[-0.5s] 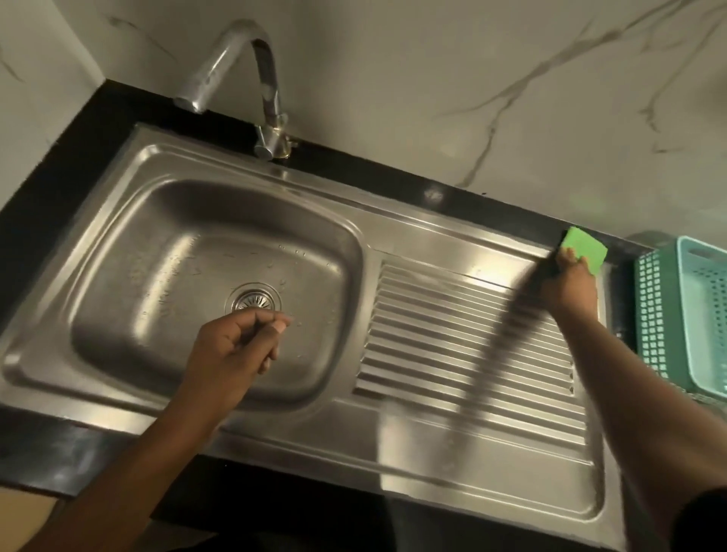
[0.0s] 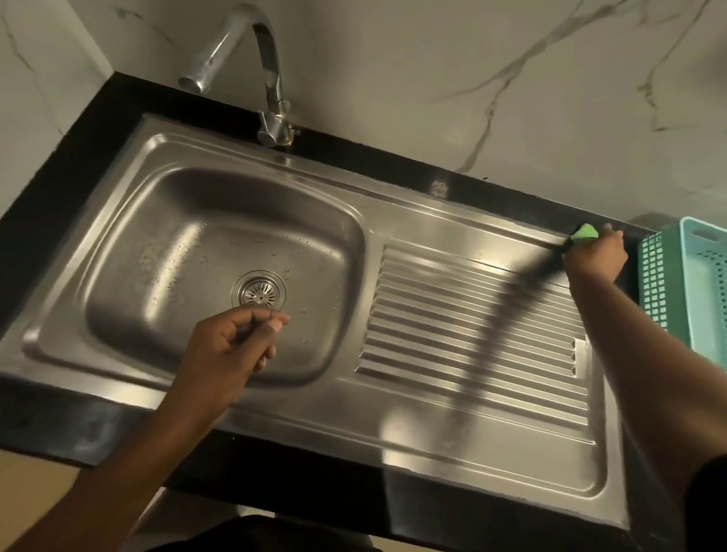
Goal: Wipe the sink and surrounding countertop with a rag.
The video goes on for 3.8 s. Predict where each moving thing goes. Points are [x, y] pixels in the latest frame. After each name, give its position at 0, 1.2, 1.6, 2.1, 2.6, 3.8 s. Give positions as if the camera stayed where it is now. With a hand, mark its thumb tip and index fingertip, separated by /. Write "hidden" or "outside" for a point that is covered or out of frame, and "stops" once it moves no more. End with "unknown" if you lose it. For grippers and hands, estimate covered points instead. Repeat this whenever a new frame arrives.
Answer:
green cleaning rag: [585, 234] [336, 416] [318, 542] outside outside outside
left hand: [272, 324]/[288, 320] [315, 459]/[305, 338] [293, 527]/[306, 447] outside/[471, 530] outside/[643, 531] outside
right hand: [583, 249]/[594, 238] [372, 395]/[357, 367] outside/[345, 487] outside outside outside

